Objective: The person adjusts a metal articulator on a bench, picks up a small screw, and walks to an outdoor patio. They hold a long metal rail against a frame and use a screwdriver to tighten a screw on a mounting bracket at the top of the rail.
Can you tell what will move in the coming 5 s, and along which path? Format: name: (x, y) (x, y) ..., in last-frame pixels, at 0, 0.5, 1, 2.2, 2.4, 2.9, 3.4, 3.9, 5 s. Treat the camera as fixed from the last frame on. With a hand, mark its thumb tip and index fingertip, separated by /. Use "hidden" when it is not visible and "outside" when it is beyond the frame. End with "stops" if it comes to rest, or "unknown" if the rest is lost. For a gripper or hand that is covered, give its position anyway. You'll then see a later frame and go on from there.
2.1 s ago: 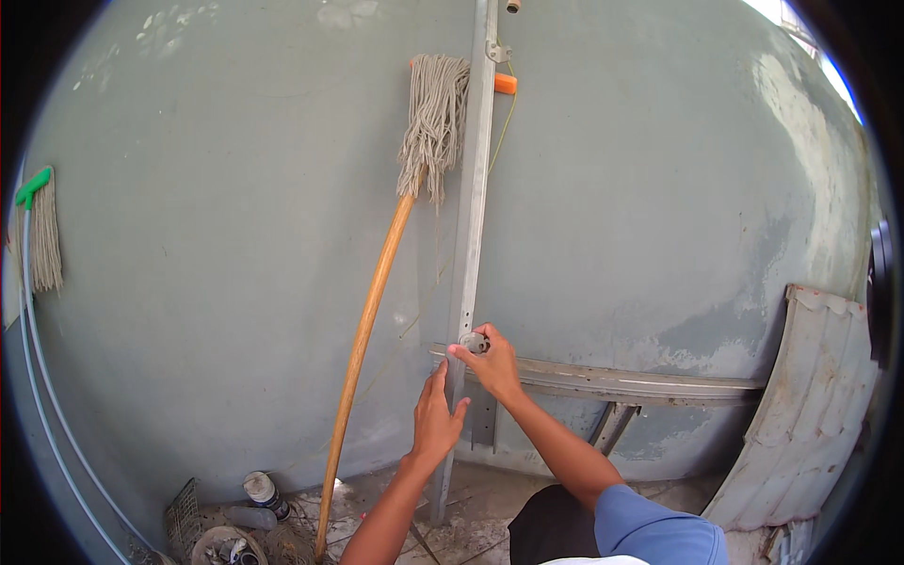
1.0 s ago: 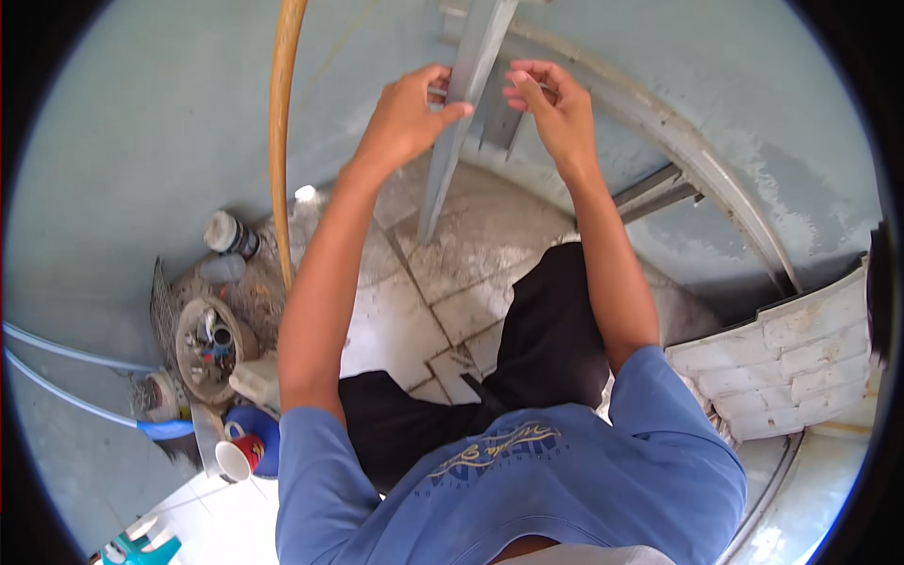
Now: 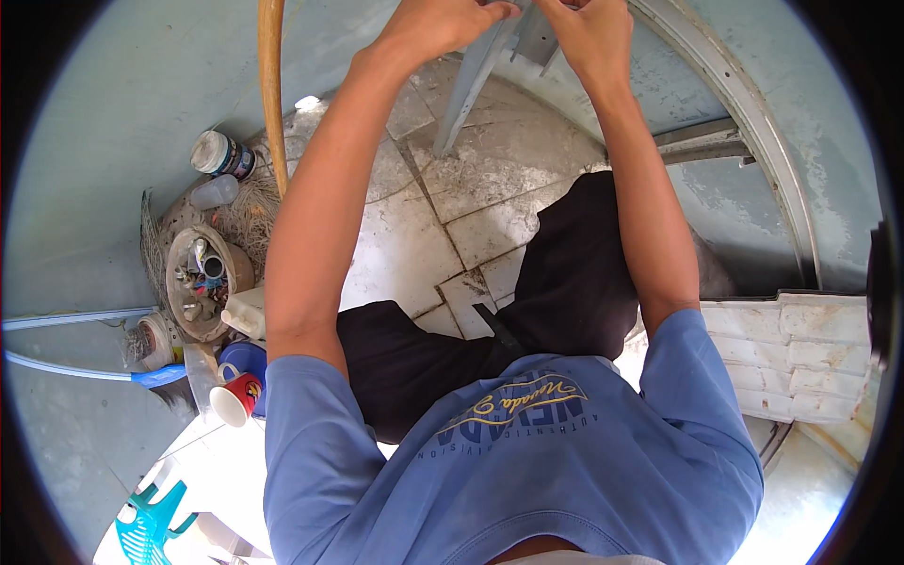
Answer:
long gray metal rail: (487, 40) (481, 54) outside (572, 6) (571, 12) (572, 34) (592, 66) (587, 48) (578, 19)
left hand: (505, 8)/outside (501, 4)/outside (458, 95)/(448, 74) (432, 132)/(440, 121) (426, 133)/(432, 125) (446, 156)/(448, 154) (456, 164)/(461, 160) (457, 169)/(456, 164) (466, 166)/(459, 160)
right hand: outside outside outside outside outside (583, 6)/outside (616, 42)/(613, 20) (602, 24)/outside (587, 8)/outside

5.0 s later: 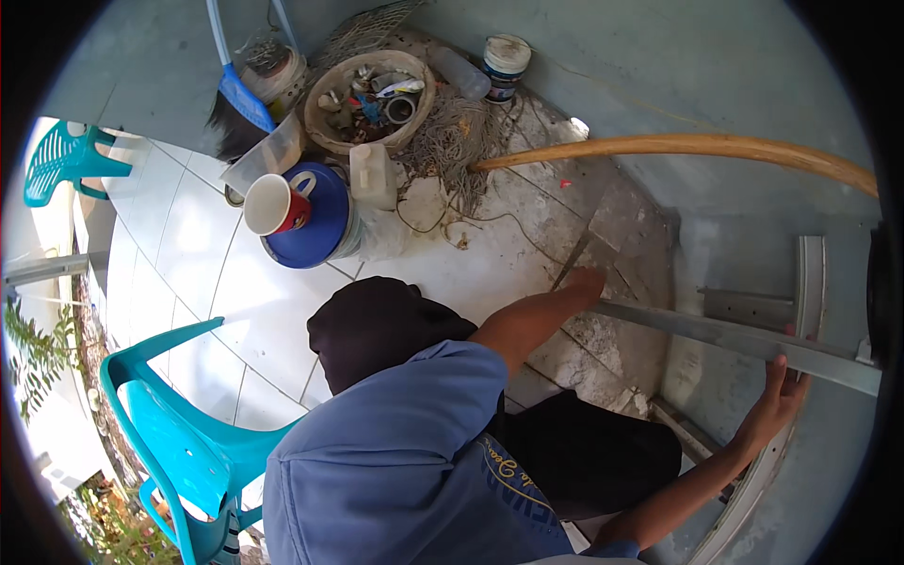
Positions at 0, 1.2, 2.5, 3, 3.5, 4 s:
left hand: (589, 296)/(590, 286) (100, 391)/(108, 387) (62, 343)/(65, 342) (38, 273)/(42, 273) (42, 234)/(43, 234) (43, 205)/(44, 204)
right hand: (782, 353)/(804, 338) (68, 140)/(71, 115) unknown

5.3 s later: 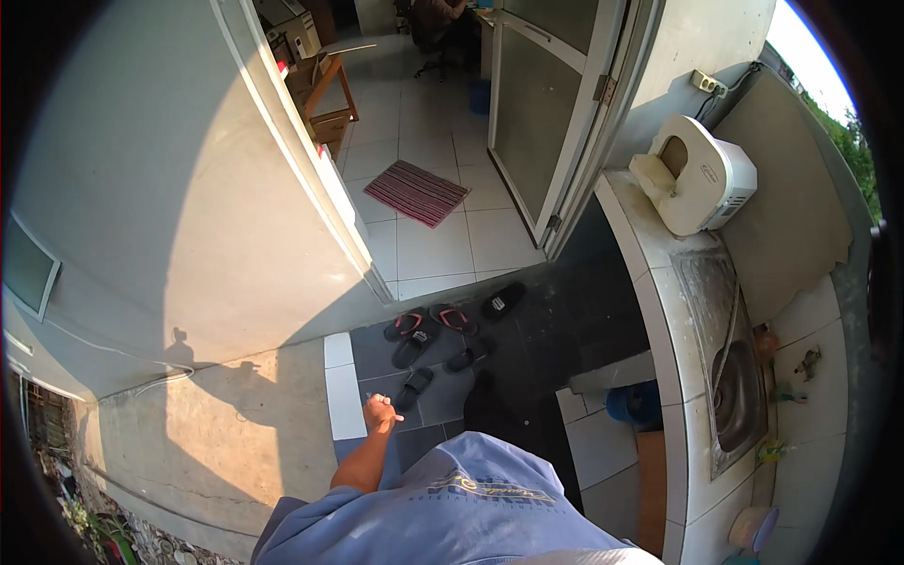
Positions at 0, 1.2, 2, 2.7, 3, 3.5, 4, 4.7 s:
left hand: (385, 402)/(389, 404) (376, 176)/(377, 175) (380, 113)/(380, 120) (440, 63)/(440, 63) (459, 63)/(460, 66) (458, 58)/(459, 59) (458, 51)/(459, 52) (466, 24)/(467, 26)
right hand: (543, 506)/(546, 506) (492, 188)/(495, 196) (478, 86)/(478, 89) (485, 71)/(485, 74) (494, 37)/(494, 38) (514, 10)/(515, 9) (544, 6)/(546, 8) (555, 5)/(557, 5)

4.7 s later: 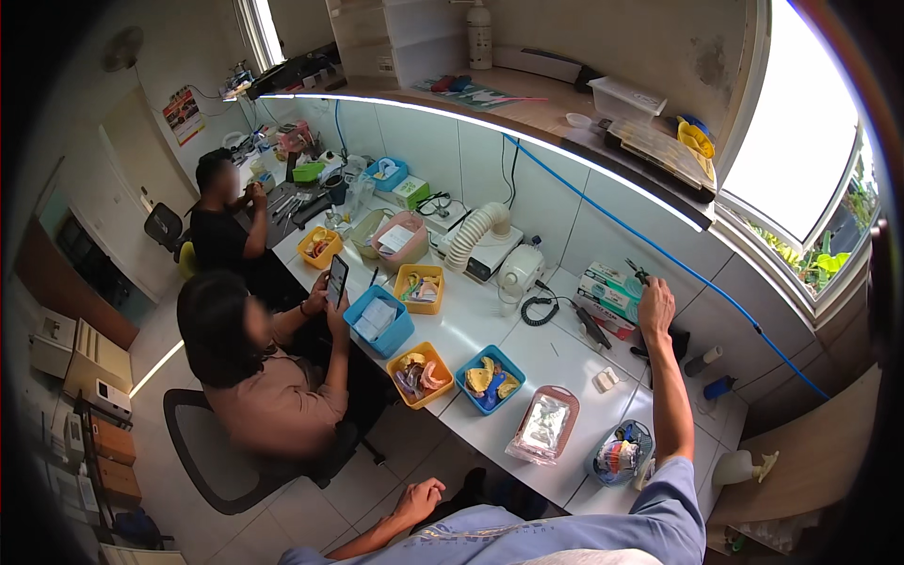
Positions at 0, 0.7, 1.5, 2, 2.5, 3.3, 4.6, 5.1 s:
green and black pliers: (641, 275) outside hidden outside hidden hidden hidden hidden
left hand: (437, 492)/(441, 489) outside/(689, 540) outside unknown
right hand: (646, 287)/(647, 282) outside unknown

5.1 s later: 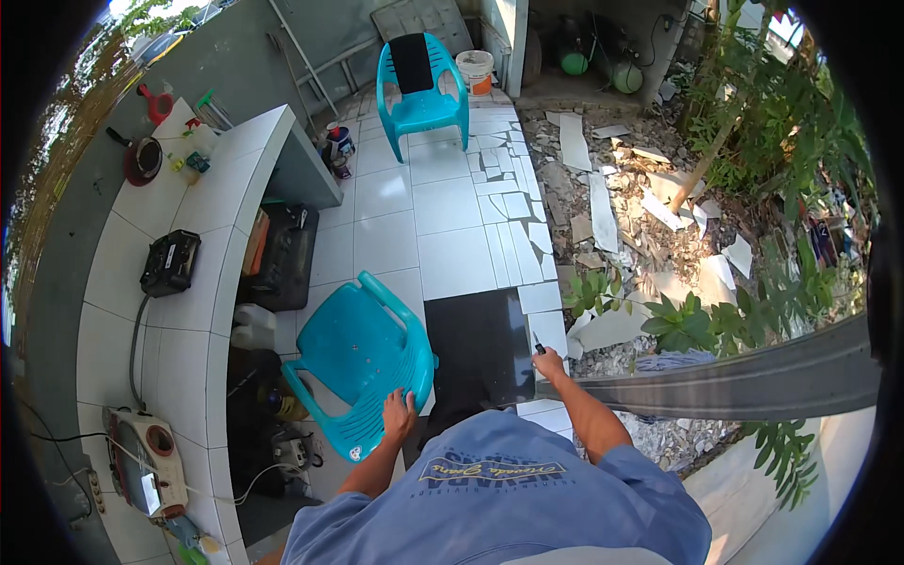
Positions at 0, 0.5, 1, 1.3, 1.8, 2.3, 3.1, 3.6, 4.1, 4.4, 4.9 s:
long gray metal rail: (304, 59) (304, 59) (304, 59) (304, 59) (304, 59) (304, 59) (304, 59) (304, 59) (290, 43) (302, 43) (309, 37)
green and black pliers: (540, 347) (555, 261) (510, 203) (458, 129) (402, 115) (377, 82) (341, 36) (319, 22) (310, 5) outside outside
left hand: (412, 397)/(400, 388) (408, 362)/(402, 366) (382, 182)/(382, 187) (366, 199)/(368, 206) (319, 143)/(321, 150) (317, 101)/(319, 106) (294, 36)/(295, 35) (274, 8)/(271, 9) (284, 4)/(278, 7) (289, 1)/(283, 3) outside
right hand: (533, 354)/(540, 354) (548, 264)/(557, 267) (508, 205)/(514, 210) (456, 130)/(460, 132) (399, 116)/(406, 118) (372, 83)/(375, 85) (341, 34)/(339, 39) (319, 21)/(319, 24) (308, 7)/(309, 7) outside outside

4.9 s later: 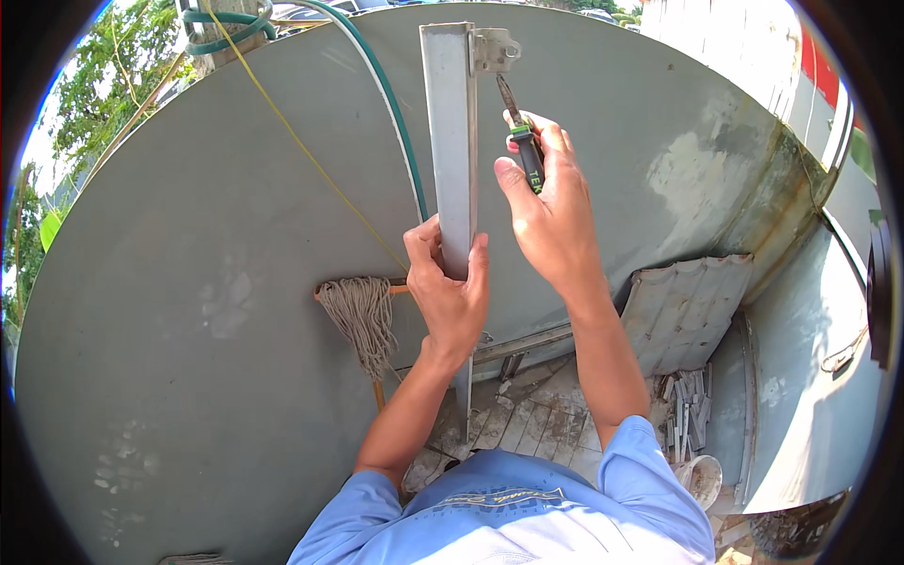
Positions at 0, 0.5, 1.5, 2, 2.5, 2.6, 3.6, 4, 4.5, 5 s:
long gray metal rail: (459, 282) (458, 271) (436, 262) (439, 255) (428, 250) (430, 249) (420, 264) (428, 256) (427, 250) (430, 248)
green and black pliers: (521, 134) (517, 123) (505, 127) (520, 138) (534, 145) (538, 151) (476, 112) (504, 107) (520, 141) (542, 128)
left hand: (479, 238)/(448, 223) (499, 247)/(460, 223) (448, 76)/(427, 35) (478, 90)/(462, 63) (480, 76)/(440, 50) (478, 76)/(431, 50) (434, 77)/(422, 62) (446, 76)/(466, 64) (471, 89)/(458, 58) (494, 92)/(443, 53)
right hand: (506, 161)/(518, 124) (503, 152)/(510, 126) (494, 141)/(512, 121) (532, 154)/(511, 168) (526, 95)/(496, 145) (519, 100)/(506, 160) (479, 114)/(471, 158) (483, 129)/(513, 114) (516, 158)/(505, 184) (532, 143)/(514, 192)

